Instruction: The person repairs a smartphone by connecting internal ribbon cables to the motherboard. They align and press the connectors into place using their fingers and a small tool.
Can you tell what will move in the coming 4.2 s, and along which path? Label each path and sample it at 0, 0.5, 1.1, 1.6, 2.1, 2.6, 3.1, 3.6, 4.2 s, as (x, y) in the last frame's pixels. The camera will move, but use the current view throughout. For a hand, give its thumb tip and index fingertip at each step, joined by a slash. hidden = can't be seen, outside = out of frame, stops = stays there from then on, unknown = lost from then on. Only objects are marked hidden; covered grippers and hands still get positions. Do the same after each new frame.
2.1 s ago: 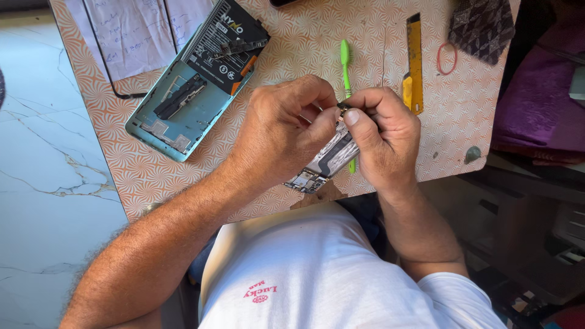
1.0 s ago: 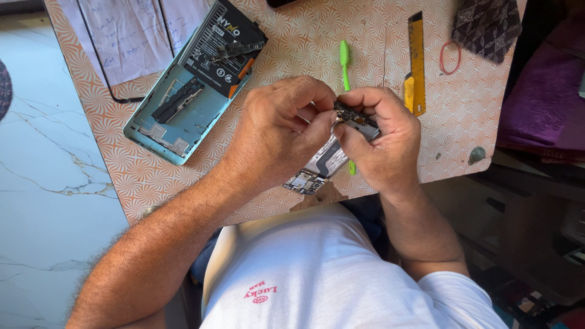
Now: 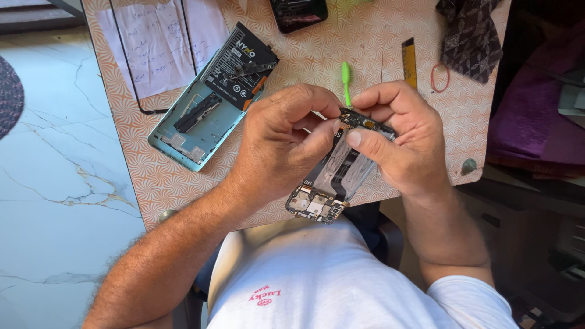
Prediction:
opened smartphone chassis with exposed circuit boards: (341, 165) (337, 160) (335, 160) (332, 157) (333, 156) (331, 155) (332, 154) (327, 154) (324, 154)
left hand: (335, 123)/(337, 115) (332, 125)/(331, 117) (331, 124)/(329, 106) (328, 111)/(329, 101) (330, 113)/(333, 104) (331, 112)/(331, 102) (330, 108)/(330, 104) (328, 109)/(330, 111) (326, 110)/(326, 114)
right hand: (354, 135)/(360, 101) (349, 131)/(359, 103) (343, 131)/(350, 109) (339, 130)/(345, 109) (341, 128)/(354, 98) (338, 130)/(344, 108) (340, 130)/(345, 110) (334, 131)/(343, 109) (333, 132)/(342, 114)

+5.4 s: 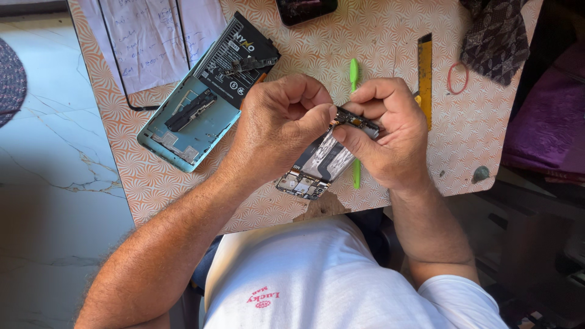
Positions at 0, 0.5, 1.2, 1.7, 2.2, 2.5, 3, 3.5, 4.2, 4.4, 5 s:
right hand: (335, 130)/(357, 95) (336, 128)/(357, 97) (336, 134)/(349, 115) (334, 134)/(349, 114) (335, 133)/(349, 113) (334, 134)/(348, 118) (333, 134)/(348, 117) (334, 132)/(353, 102) (348, 121)/(343, 108) (346, 120)/(343, 111) (345, 126)/(342, 113)

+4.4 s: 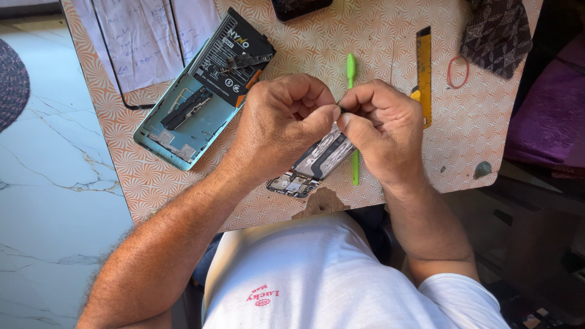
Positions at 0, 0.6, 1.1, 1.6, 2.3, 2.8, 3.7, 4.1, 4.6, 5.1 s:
left hand: (331, 112)/(330, 113) (333, 111)/(329, 116) (331, 113)/(329, 114) (331, 111)/(327, 110) (335, 112)/(330, 112) (331, 125)/(332, 113) (339, 122)/(333, 110) (338, 118)/(343, 107) stops
right hand: (345, 117)/(342, 107) (344, 123)/(341, 110) (344, 121)/(339, 109) (342, 121)/(338, 107) (345, 117)/(340, 111) (350, 118)/(344, 110) (356, 115)/(351, 105) (352, 113)/(351, 102) (353, 114)/(352, 101) (368, 108)/(355, 104)

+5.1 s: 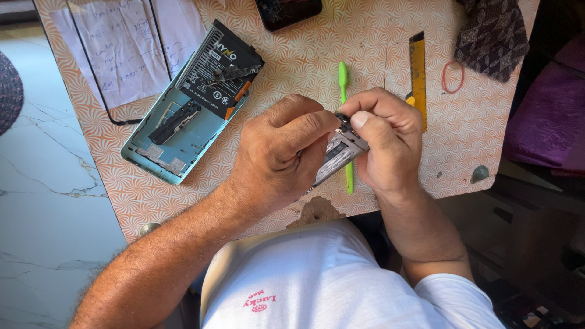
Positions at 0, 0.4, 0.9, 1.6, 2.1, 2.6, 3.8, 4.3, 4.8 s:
right hand: (361, 119)/(348, 115) (355, 119)/(347, 113) (358, 119)/(347, 115) (359, 124)/(348, 115) (355, 125)/(345, 113) (354, 125)/(346, 113) (344, 121)/(346, 118) stops

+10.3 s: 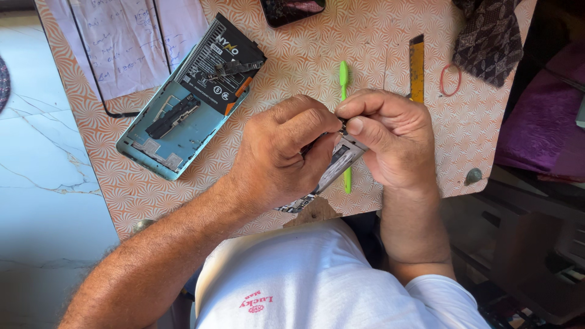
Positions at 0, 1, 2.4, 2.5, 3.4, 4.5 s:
opened smartphone chassis with exposed circuit boards: (323, 164) (320, 161) (306, 169) (305, 169) (304, 169) (303, 163)
left hand: (337, 137)/(337, 128) (336, 134)/(334, 124) (316, 133)/(310, 129) (315, 133)/(309, 128) stops
right hand: (353, 124)/(347, 111) (350, 120)/(347, 111) (342, 118)/(342, 105) (342, 118)/(341, 104) (340, 119)/(340, 103) (336, 116)/(337, 103)

